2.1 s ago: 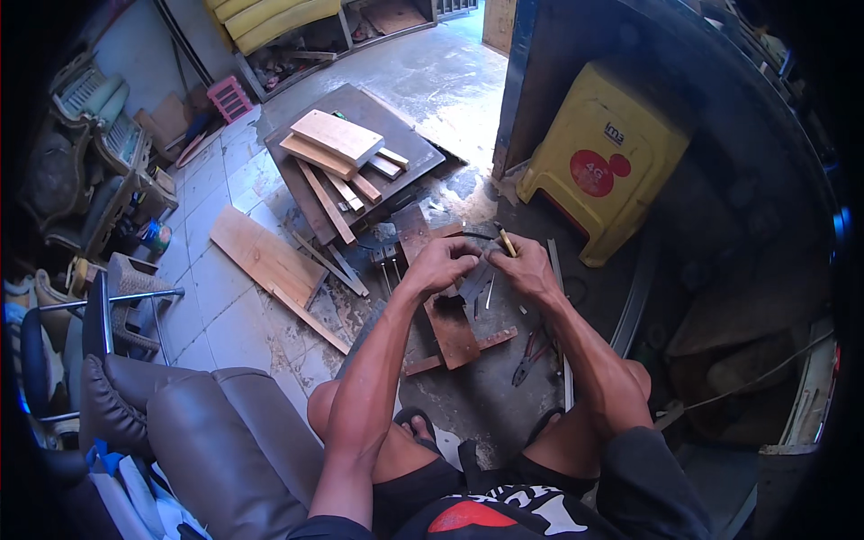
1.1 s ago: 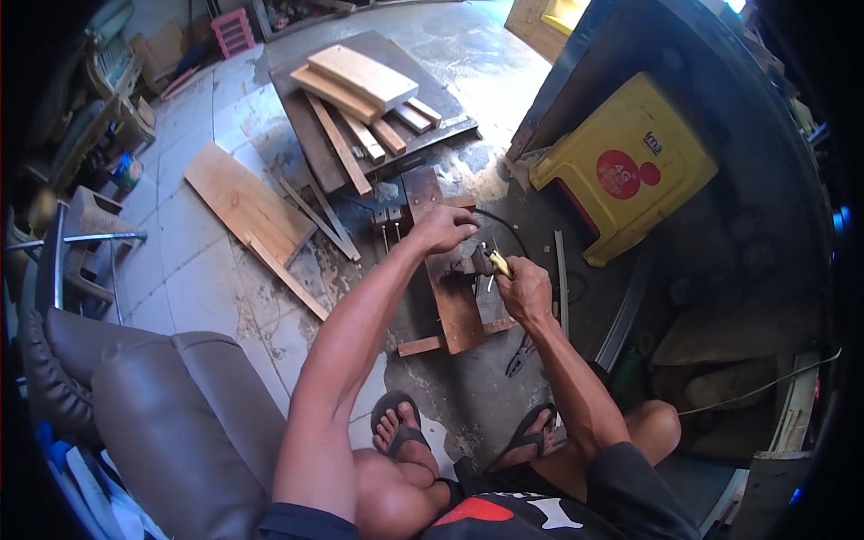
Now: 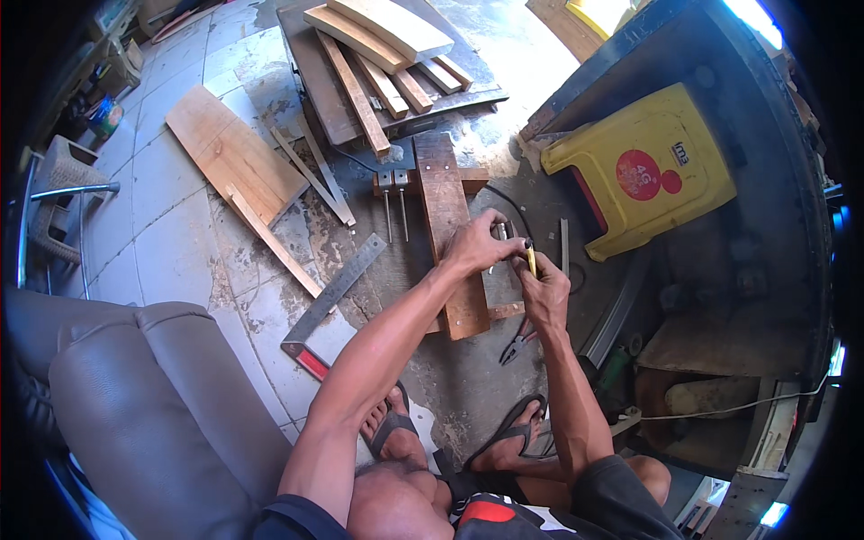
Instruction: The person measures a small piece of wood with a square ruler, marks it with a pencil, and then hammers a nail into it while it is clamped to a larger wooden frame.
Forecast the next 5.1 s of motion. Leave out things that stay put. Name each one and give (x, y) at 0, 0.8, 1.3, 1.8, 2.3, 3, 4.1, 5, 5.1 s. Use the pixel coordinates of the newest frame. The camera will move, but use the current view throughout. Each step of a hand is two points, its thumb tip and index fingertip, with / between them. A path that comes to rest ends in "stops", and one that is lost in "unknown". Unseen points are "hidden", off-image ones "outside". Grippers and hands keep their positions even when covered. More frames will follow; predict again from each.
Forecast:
yellow utility knife: (531, 261) (534, 295) (536, 314) stops
flat rectangular metal plate: (513, 240) (511, 258) (514, 257) (515, 255) (512, 257) (512, 258) (511, 256) (523, 258) (524, 258)
left hand: (522, 243)/(500, 224) (517, 241)/(493, 224) (517, 240)/(490, 223) (519, 240)/(494, 223) (514, 236)/(495, 225) (513, 226)/(496, 230) (495, 246)/(484, 225) (536, 275)/(526, 278) (536, 276)/(528, 280)
right hand: (516, 260)/(520, 255) (510, 255)/(504, 248) (531, 242)/(520, 250) (505, 225)/(494, 225) (519, 264)/(505, 278) (531, 255)/(519, 261) (496, 215)/(491, 210) (502, 216)/(496, 213) (503, 216)/(496, 214)

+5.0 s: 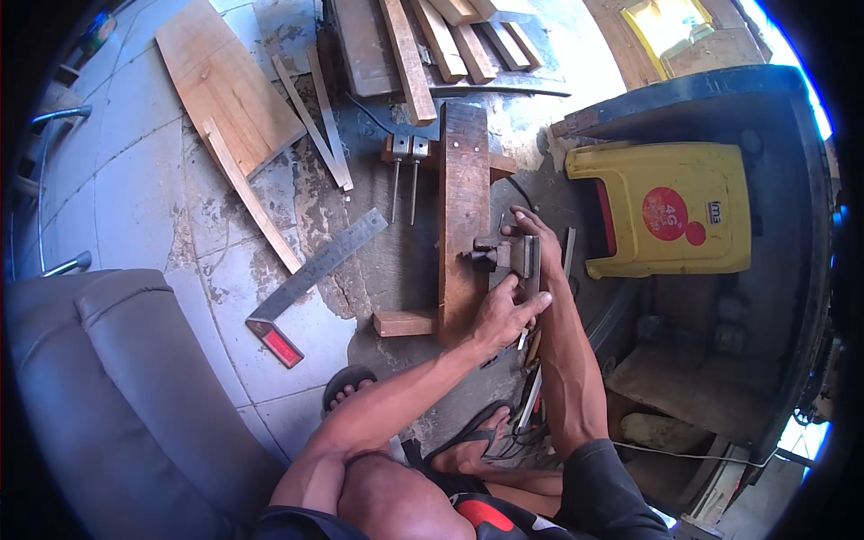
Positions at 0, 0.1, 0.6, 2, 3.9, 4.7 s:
right hand: (518, 214)/(510, 208) (520, 214)/(511, 208) (532, 212)/(526, 204) (507, 223)/(499, 220) (539, 224)/(535, 205) (563, 265)/(557, 256)

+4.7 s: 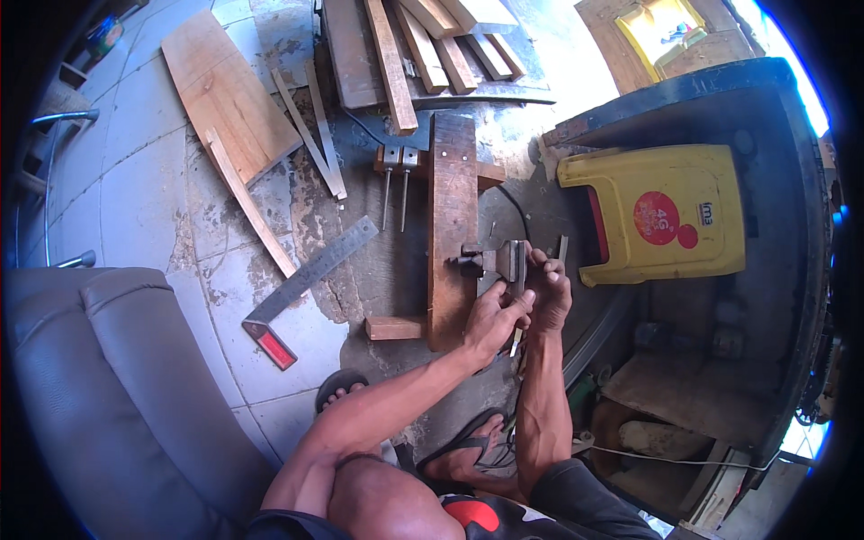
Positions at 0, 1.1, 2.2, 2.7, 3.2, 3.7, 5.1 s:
right hand: (554, 272)/(548, 263) (515, 241)/(501, 239) (517, 234)/(499, 242) (547, 266)/(527, 261) (501, 272)/(498, 258) (529, 233)/(528, 215) (527, 233)/(529, 215)

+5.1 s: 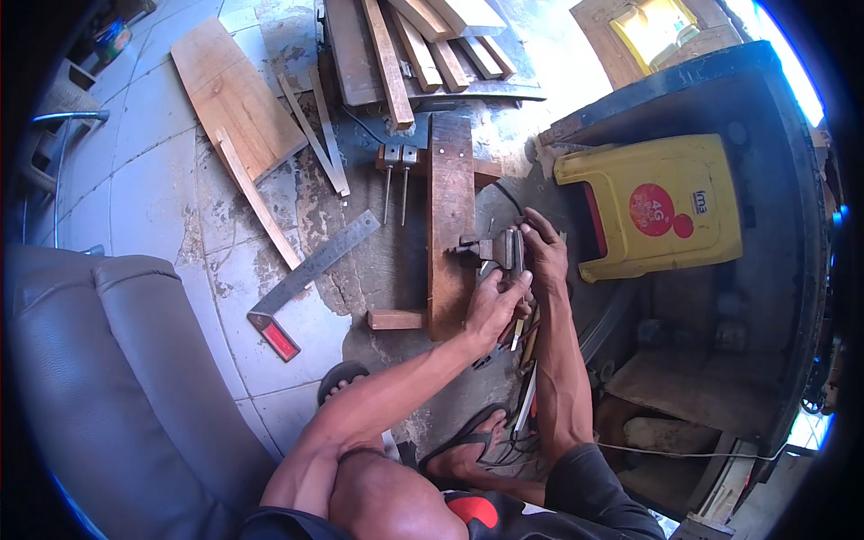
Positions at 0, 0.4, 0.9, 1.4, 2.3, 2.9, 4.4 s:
flat rectangular metal plate: (518, 256) (519, 266) (497, 266) (500, 253) (523, 262) (471, 306) (477, 292)
wooden work frame with cross feet: (451, 227) (451, 227) (451, 227) (451, 227) (430, 246) (370, 321) (418, 324)
small metal vise: (491, 250) (491, 250) (491, 250) (491, 250) (473, 261) (421, 309) (454, 304)
left hand: (529, 274)/(524, 281) (533, 287)/(527, 296) (500, 275)/(492, 284) (472, 237)/(466, 240) (418, 227)/(394, 234) (336, 315)/(326, 322) (371, 348)/(331, 305)
right hand: (524, 226)/(526, 210) (515, 230)/(515, 213) (512, 237)/(511, 218) (505, 274)/(496, 270) (528, 278)/(524, 279) (493, 325)/(488, 313) (484, 311)/(477, 296)

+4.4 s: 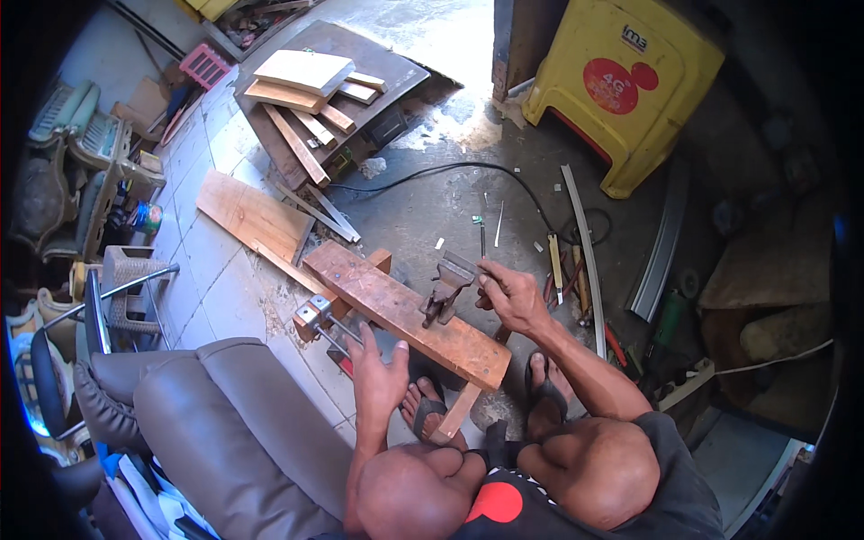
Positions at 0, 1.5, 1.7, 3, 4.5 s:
left hand: (386, 348)/(349, 326) (447, 253)/(451, 254) stops
right hand: (478, 280)/(471, 270) (485, 277)/(475, 268) (502, 246)/(485, 252) (463, 265)/(458, 271) (480, 249)/(466, 252)

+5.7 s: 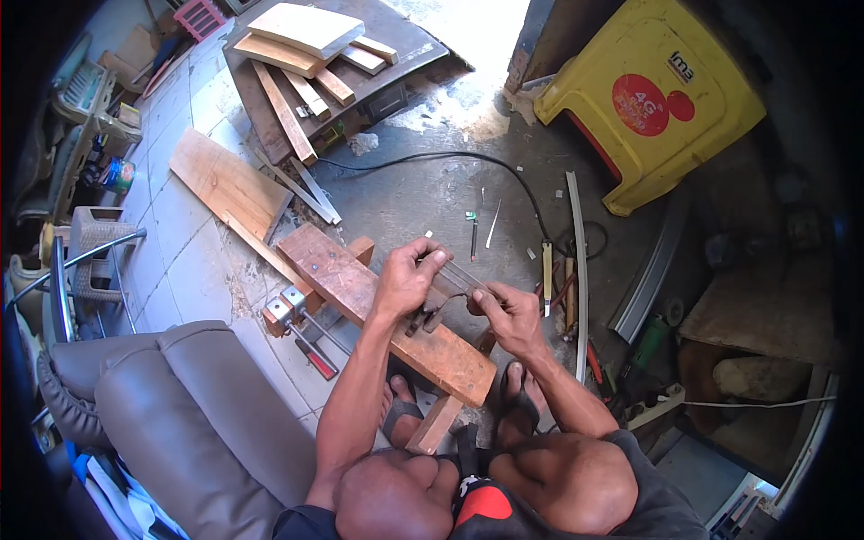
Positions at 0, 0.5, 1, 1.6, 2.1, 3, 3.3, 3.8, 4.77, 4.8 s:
right hand: (481, 294)/(476, 295) (481, 292)/(477, 292) (480, 292)/(476, 292) (479, 291)/(474, 287) (480, 291)/(475, 293) (466, 276)/(449, 273) (489, 270)/(471, 266) (428, 252)/(418, 249) (432, 277)/(411, 291) (430, 278)/(410, 293)

